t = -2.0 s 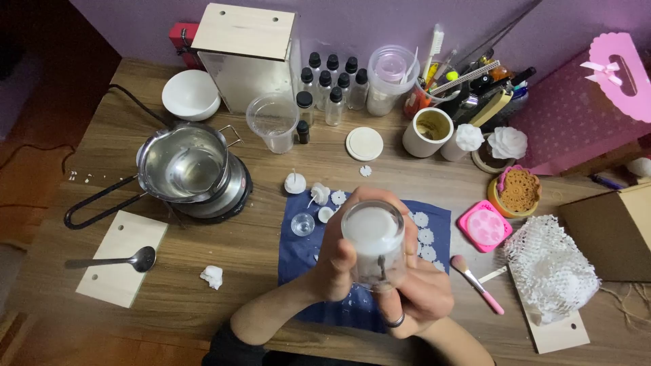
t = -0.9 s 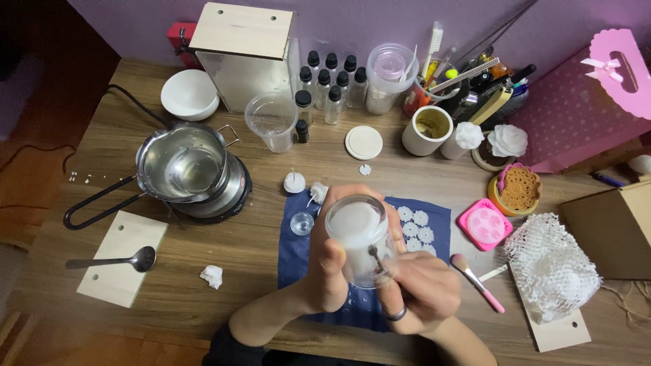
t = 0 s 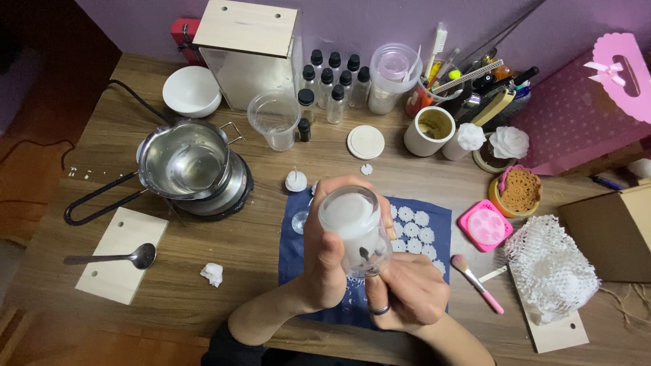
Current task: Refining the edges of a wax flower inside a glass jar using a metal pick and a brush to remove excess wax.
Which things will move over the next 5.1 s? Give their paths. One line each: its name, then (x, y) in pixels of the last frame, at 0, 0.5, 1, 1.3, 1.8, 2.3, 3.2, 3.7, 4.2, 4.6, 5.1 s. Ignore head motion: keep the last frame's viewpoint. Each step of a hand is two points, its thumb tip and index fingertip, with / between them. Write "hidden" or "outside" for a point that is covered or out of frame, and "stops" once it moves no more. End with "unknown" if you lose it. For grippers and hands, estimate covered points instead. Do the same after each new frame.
glass jar with white wax: (355, 228) (349, 230) (350, 225) (347, 222) (321, 211) (320, 210) (327, 224) (325, 225) (323, 220) (341, 225) (337, 232)
metal pick: (371, 270) (369, 277) (367, 271) (365, 267) (363, 265) (364, 254) (365, 259) (361, 260) (358, 260) (369, 258) (367, 265)
left hand: (330, 239)/(365, 196) (316, 240)/(359, 194) (326, 239)/(359, 191) (318, 235)/(353, 189) (275, 213)/(338, 187) (262, 212)/(334, 180) (279, 211)/(349, 189) (277, 212)/(343, 193) (267, 205)/(340, 192) (297, 226)/(347, 195) (299, 231)/(345, 205)
right hand: (372, 276)/(366, 264) (369, 282)/(358, 277) (367, 278)/(363, 268) (366, 273)/(361, 259) (366, 274)/(353, 259) (367, 261)/(359, 246) (367, 267)/(362, 253) (364, 267)/(358, 248) (363, 267)/(357, 250) (371, 270)/(368, 249) (371, 276)/(367, 256)

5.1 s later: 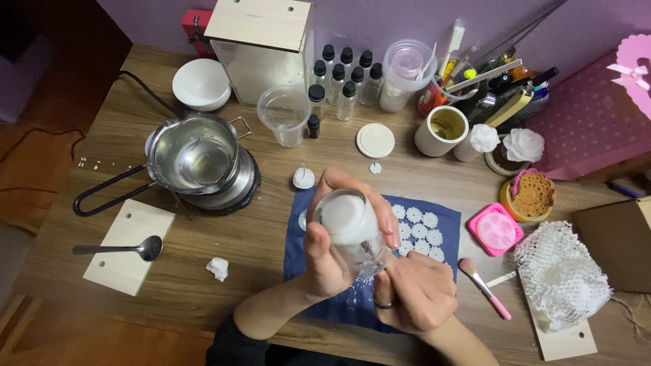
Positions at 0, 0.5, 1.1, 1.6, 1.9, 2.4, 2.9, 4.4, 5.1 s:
glass jar with white wax: (351, 230) (350, 226) (359, 233) (357, 236) (346, 236) (366, 242) (366, 241) (354, 241) (354, 224)
metal pick: (378, 264) (376, 262) (384, 265) (383, 266) (379, 272) (387, 275) (386, 275) (385, 271) (378, 263)
left hand: (313, 228)/(359, 202) (305, 213)/(357, 197) (325, 228)/(366, 203) (328, 234)/(364, 208) (301, 229)/(358, 207) (332, 236)/(381, 215) (339, 241)/(381, 213) (318, 251)/(372, 214) (291, 212)/(365, 161)
right hand: (382, 275)/(378, 255) (381, 272)/(376, 255) (388, 277)/(385, 255) (388, 279)/(385, 260) (380, 280)/(379, 257) (387, 289)/(388, 264) (389, 288)/(390, 268) (389, 284)/(384, 262) (383, 274)/(386, 243)

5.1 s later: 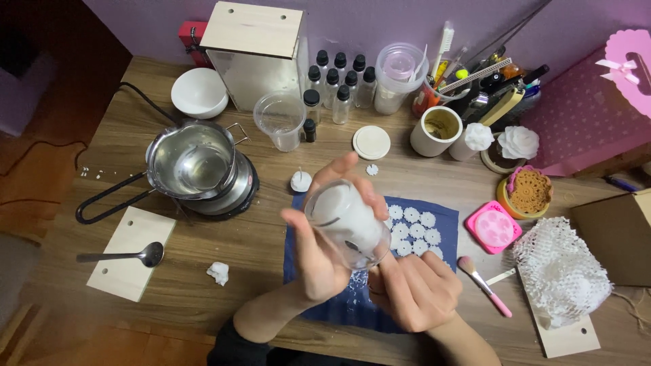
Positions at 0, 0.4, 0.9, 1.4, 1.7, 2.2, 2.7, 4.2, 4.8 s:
glass jar with white wax: (345, 223) (348, 228) (345, 236) (344, 239) (333, 232) (343, 237) (341, 241) (335, 247) (337, 240)
left hand: (282, 212)/(354, 161) (325, 248)/(356, 172) (318, 249)/(361, 191) (314, 252)/(361, 198) (302, 248)/(338, 169) (320, 255)/(362, 213) (318, 255)/(360, 217) (299, 266)/(351, 227) (298, 279)/(336, 209)
right hand: (376, 272)/(379, 241) (380, 270)/(383, 237) (382, 279)/(377, 255) (378, 282)/(373, 257) (367, 276)/(373, 242) (381, 276)/(378, 245) (381, 282)/(375, 261) (380, 286)/(373, 265) (373, 280)/(378, 251)

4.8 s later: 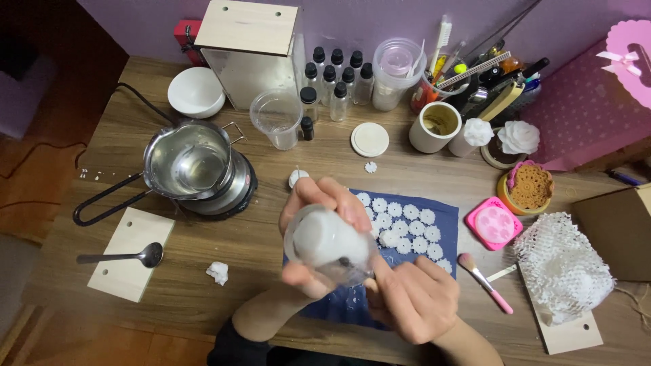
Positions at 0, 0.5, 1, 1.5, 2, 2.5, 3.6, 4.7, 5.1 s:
glass jar with white wax: (329, 245) (339, 237) (340, 234) (338, 236) (325, 236) (329, 243) (319, 258) (327, 257) (321, 262)
metal pick: (365, 273) (372, 266) (375, 263) (374, 265) (357, 271) (371, 266) (358, 282) (372, 277) (366, 283)
left hand: (288, 286)/(329, 213) (304, 269)/(354, 205) (310, 255)/(352, 203) (311, 256)/(353, 207) (284, 265)/(331, 205) (299, 278)/(331, 212) (275, 287)/(323, 228) (284, 284)/(330, 225) (278, 291)/(326, 234)
right hand: (368, 283)/(373, 254) (370, 277)/(383, 246) (375, 275)/(379, 244) (374, 280)/(377, 250) (357, 280)/(368, 249) (373, 279)/(376, 253) (365, 293)/(359, 272) (374, 289)/(384, 260) (373, 293)/(371, 272)

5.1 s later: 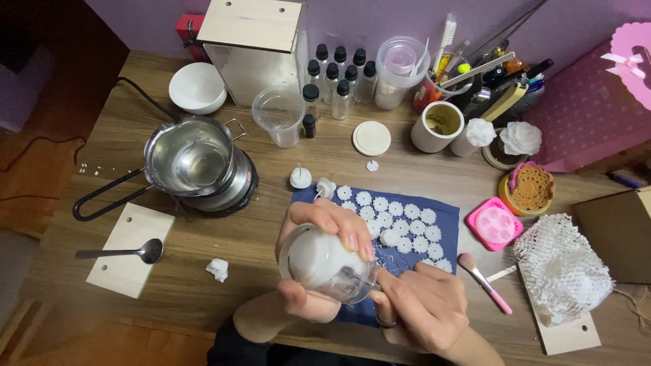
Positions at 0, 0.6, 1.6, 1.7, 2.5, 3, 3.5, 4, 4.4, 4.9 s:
glass jar with white wax: (327, 263) (337, 253) (344, 261) (345, 259) (354, 233) (357, 236) (359, 236) (360, 240) (361, 241) (356, 239)
metal pick: (370, 284) (372, 278) (379, 289) (380, 287) (381, 259) (387, 257) (389, 259) (388, 262) (384, 265) (389, 257)
left hand: (284, 292)/(332, 235) (298, 268)/(348, 223) (317, 282)/(358, 232) (314, 277)/(358, 230) (324, 236)/(367, 206) (332, 249)/(364, 200) (336, 249)/(367, 204) (335, 250)/(370, 209) (323, 245)/(368, 212) (334, 258)/(354, 207)
right hand: (377, 295)/(375, 273) (371, 291)/(385, 254) (378, 297)/(392, 282) (378, 296)/(385, 273) (379, 270)/(391, 263) (392, 272)/(393, 244) (393, 276)/(394, 251) (393, 280)/(395, 251) (391, 282)/(396, 264) (389, 272)/(397, 246)

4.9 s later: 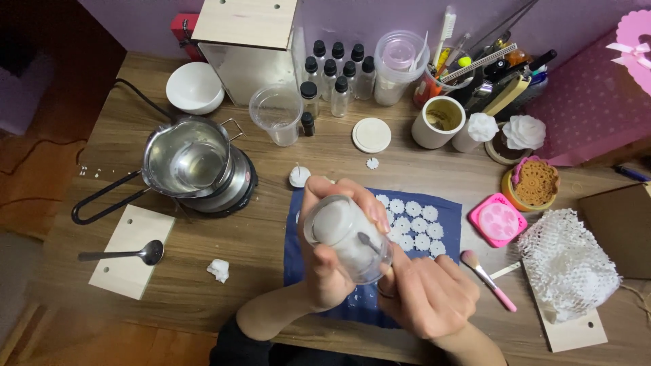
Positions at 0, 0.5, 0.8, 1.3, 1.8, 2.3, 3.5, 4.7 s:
glass jar with white wax: (346, 238) (340, 247) (339, 247) (339, 246) (333, 230) (344, 242) (350, 245) (348, 247)
metal pick: (382, 255) (382, 261) (380, 263) (374, 264) (366, 259) (380, 256) (381, 260) (376, 274)
left hand: (321, 258)/(345, 206) (324, 263)/(340, 213) (317, 261)/(342, 212) (311, 258)/(337, 213) (288, 225)/(330, 198) (313, 260)/(339, 212) (317, 243)/(353, 213) (303, 256)/(367, 223)
right hand: (382, 271)/(391, 244) (388, 275)/(387, 255) (385, 278)/(382, 253) (380, 277)/(377, 256) (367, 271)/(377, 250) (385, 274)/(390, 265) (389, 274)/(390, 259) (375, 287)/(385, 268)

